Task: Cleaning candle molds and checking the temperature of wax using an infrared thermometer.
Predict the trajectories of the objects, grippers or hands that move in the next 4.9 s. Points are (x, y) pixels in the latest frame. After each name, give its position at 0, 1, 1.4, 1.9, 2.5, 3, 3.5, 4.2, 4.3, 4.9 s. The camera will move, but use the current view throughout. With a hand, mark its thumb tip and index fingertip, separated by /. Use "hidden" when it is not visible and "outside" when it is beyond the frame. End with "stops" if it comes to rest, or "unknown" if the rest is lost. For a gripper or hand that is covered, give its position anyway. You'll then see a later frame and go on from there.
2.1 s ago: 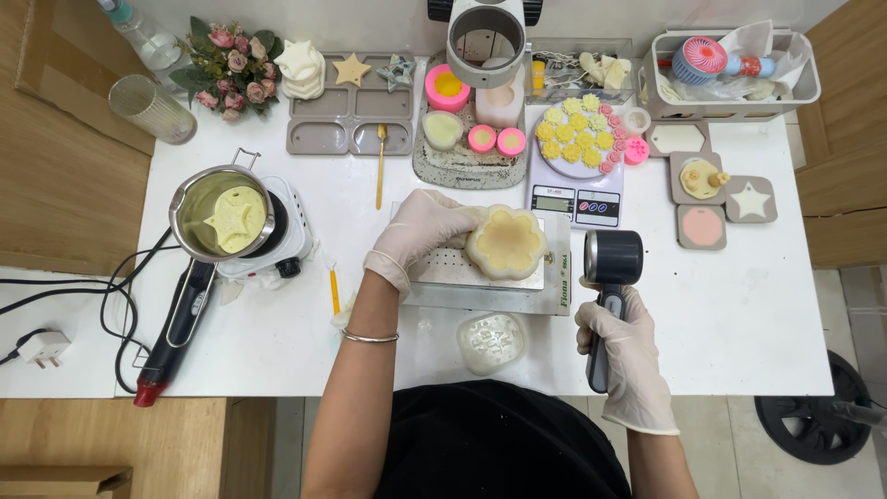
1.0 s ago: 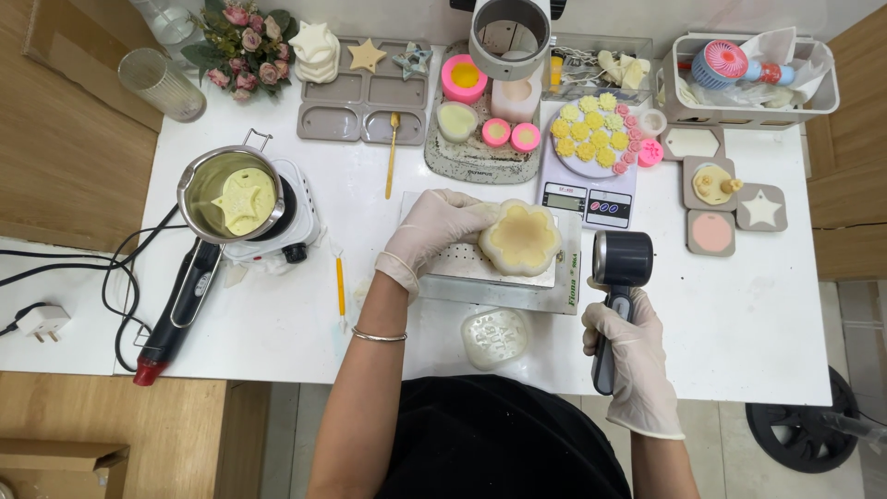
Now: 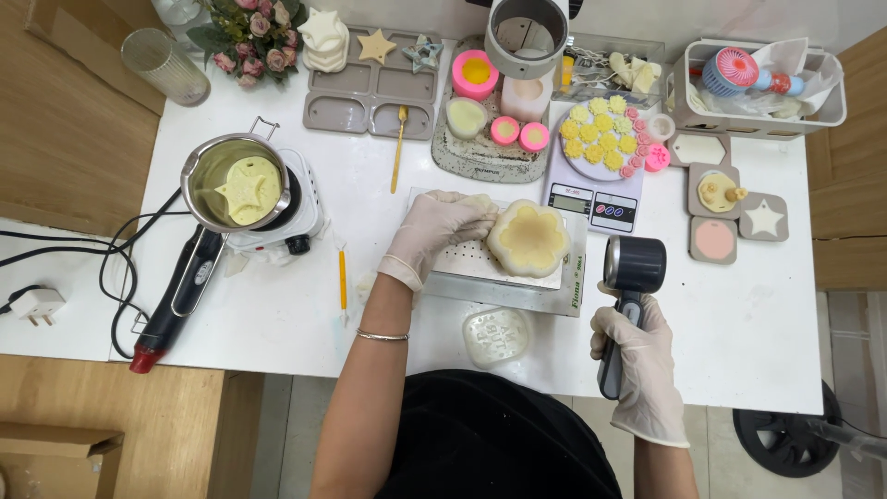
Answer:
black handheld infrared thermometer: (631, 284) (617, 277) (593, 282) (598, 272) (610, 270) (596, 267) (595, 267) (594, 270) (595, 271) (590, 266)
left hand: (485, 204)/(490, 209) (226, 179)/(233, 183) (233, 174)/(229, 188) (444, 217)/(459, 203) (518, 228)/(523, 221) (516, 227)/(526, 224) (524, 234)/(526, 229) (524, 237)/(529, 228) (523, 236)/(529, 229) (530, 221)/(530, 230)
right hand: (599, 314)/(604, 287) (570, 306)/(599, 293) (553, 313)/(591, 297) (561, 306)/(589, 284) (569, 302)/(597, 287) (557, 298)/(586, 279) (556, 300)/(585, 280) (554, 301)/(584, 281) (556, 302)/(586, 283) (549, 299)/(582, 276)

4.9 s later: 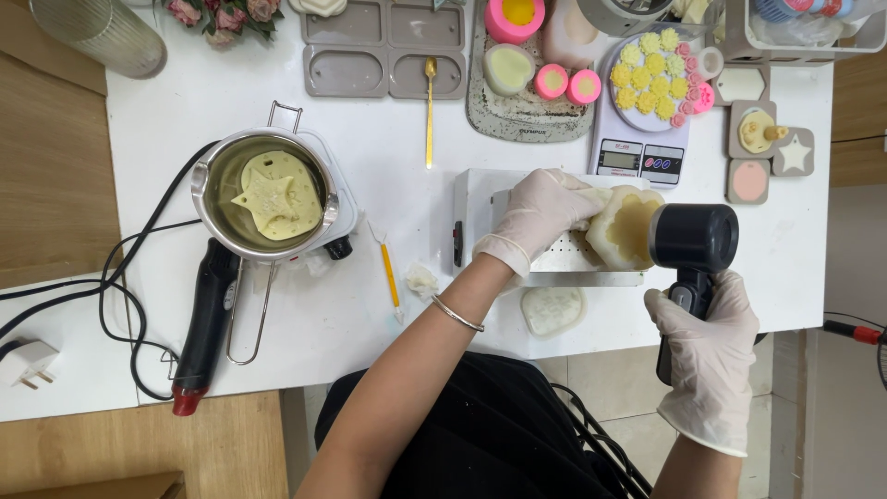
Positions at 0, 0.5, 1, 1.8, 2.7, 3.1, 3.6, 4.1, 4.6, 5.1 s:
black handheld infrared thermometer: (693, 259) (693, 261) (697, 264) (706, 263) (710, 280) (703, 286) (713, 284) stops
left hand: (606, 200)/(597, 204) (602, 204)/(587, 203) (603, 190)/(595, 196) (560, 184)/(555, 182) (245, 201)/(258, 172) (260, 199)/(230, 172) (603, 220)/(593, 208) (609, 229)/(592, 219) (602, 227)/(595, 213) (559, 204)/(547, 198)
right hand: (648, 296)/(678, 266) (646, 295)/(677, 269) (649, 300)/(680, 274) (657, 298)/(689, 269) (654, 317)/(698, 287) (655, 322)/(689, 291) (664, 321)/(699, 290) (672, 313)/(700, 288) stops

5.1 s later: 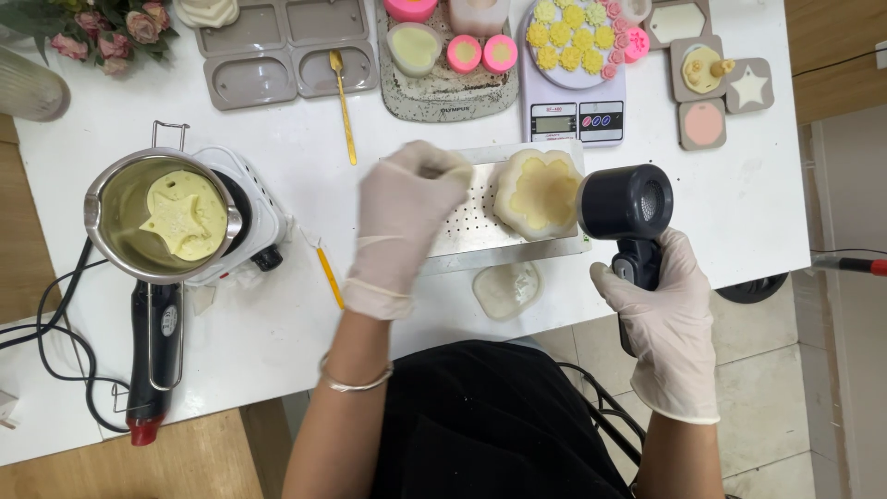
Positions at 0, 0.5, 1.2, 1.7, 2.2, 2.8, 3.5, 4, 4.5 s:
black handheld infrared thermometer: (629, 226) (627, 224) (639, 225) (627, 222) (611, 214) (611, 219) (614, 221) (619, 220) (632, 220)
left hand: (460, 172)/(452, 168) (137, 234)/(131, 227) (464, 240)/(452, 219) (507, 211)/(506, 180) (498, 181)/(493, 170) (530, 183)/(502, 165) (530, 189)/(507, 172) (486, 170)/(475, 159) (132, 227)/(122, 188)
right hand: (593, 268)/(618, 237) (587, 266)/(615, 236) (593, 271)/(631, 235) (584, 260)/(624, 222) (566, 254)/(604, 217) (570, 257)/(604, 229) (576, 257)/(607, 233) (580, 255)/(611, 232) (588, 255)/(621, 232)

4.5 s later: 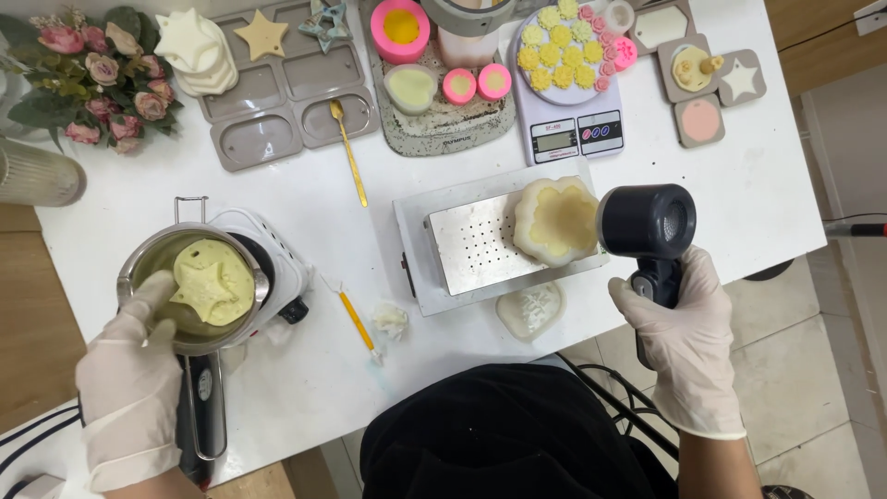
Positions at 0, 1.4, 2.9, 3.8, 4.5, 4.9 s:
black handheld infrared thermometer: (650, 244) (640, 229) (642, 243) (641, 241) (642, 239) (629, 239)
left hand: (173, 318)/(158, 281) (598, 267)/(535, 165) (584, 262)/(536, 164) (577, 260)/(537, 168) (551, 249)/(500, 167) (551, 251)/(509, 182)

